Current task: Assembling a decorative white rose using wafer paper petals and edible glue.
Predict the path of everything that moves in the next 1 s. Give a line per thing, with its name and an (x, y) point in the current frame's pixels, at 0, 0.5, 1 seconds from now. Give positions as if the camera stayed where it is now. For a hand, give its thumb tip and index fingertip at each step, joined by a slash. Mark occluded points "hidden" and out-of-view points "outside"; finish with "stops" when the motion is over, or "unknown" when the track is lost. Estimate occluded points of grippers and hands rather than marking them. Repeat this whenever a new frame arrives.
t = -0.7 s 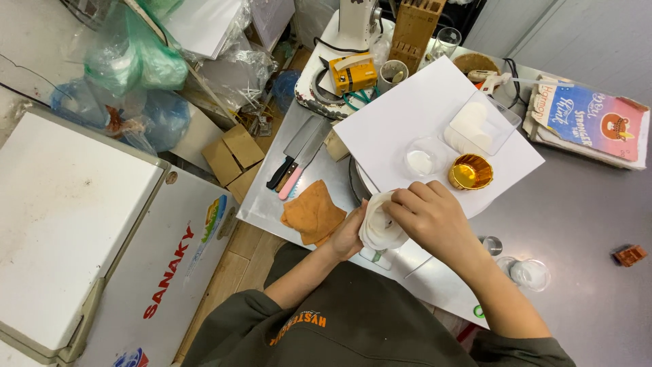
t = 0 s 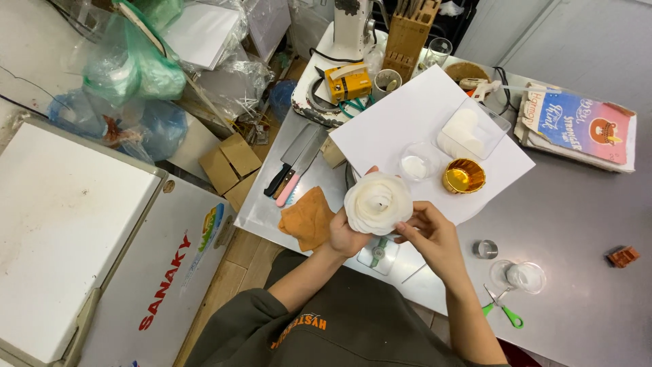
white wafer paper rose: (378, 205) (398, 206) (394, 207)
left hand: (354, 195)/(378, 171) (359, 192)/(379, 178) (382, 196)/(385, 187)
right hand: (399, 224)/(400, 211) (416, 219)/(422, 203) (410, 225)/(414, 203)

